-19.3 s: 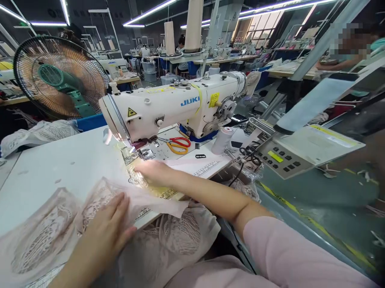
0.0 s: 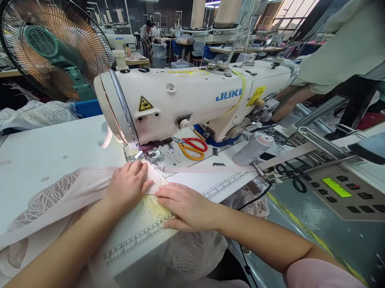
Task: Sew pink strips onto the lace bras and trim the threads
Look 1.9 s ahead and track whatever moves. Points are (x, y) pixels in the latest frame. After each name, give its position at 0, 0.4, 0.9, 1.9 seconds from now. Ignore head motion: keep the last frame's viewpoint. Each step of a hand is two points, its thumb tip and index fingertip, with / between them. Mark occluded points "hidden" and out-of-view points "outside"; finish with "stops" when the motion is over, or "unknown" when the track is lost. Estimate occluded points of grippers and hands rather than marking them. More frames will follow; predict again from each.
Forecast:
pale pink lace bra: (63, 202) (68, 209) (71, 224) (71, 227)
left hand: (149, 179)/(145, 165) (140, 209)/(144, 187) (123, 230)/(121, 216) (115, 258)/(114, 229)
right hand: (161, 231)/(156, 204) (162, 206)/(151, 207) (161, 216)/(151, 221) (147, 232)/(142, 232)

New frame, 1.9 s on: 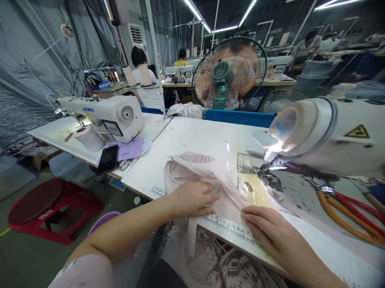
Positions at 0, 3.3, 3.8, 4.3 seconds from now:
black smartphone: (108, 159) (77, 176) (77, 176) (86, 164)
left hand: (214, 211)/(217, 196) (77, 183)/(76, 182) (78, 182)/(78, 182) (85, 167)/(86, 168)

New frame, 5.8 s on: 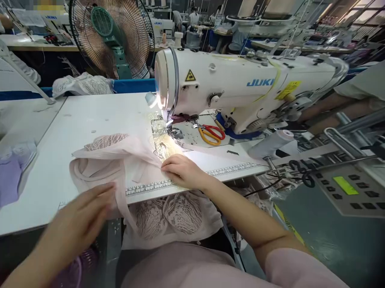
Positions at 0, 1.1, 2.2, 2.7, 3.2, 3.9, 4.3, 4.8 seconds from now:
pale pink lace bra: (114, 160) (122, 160) (125, 153) stops
left hand: (107, 208)/(111, 189) (131, 190)/(145, 183) (128, 190)/(147, 182) stops

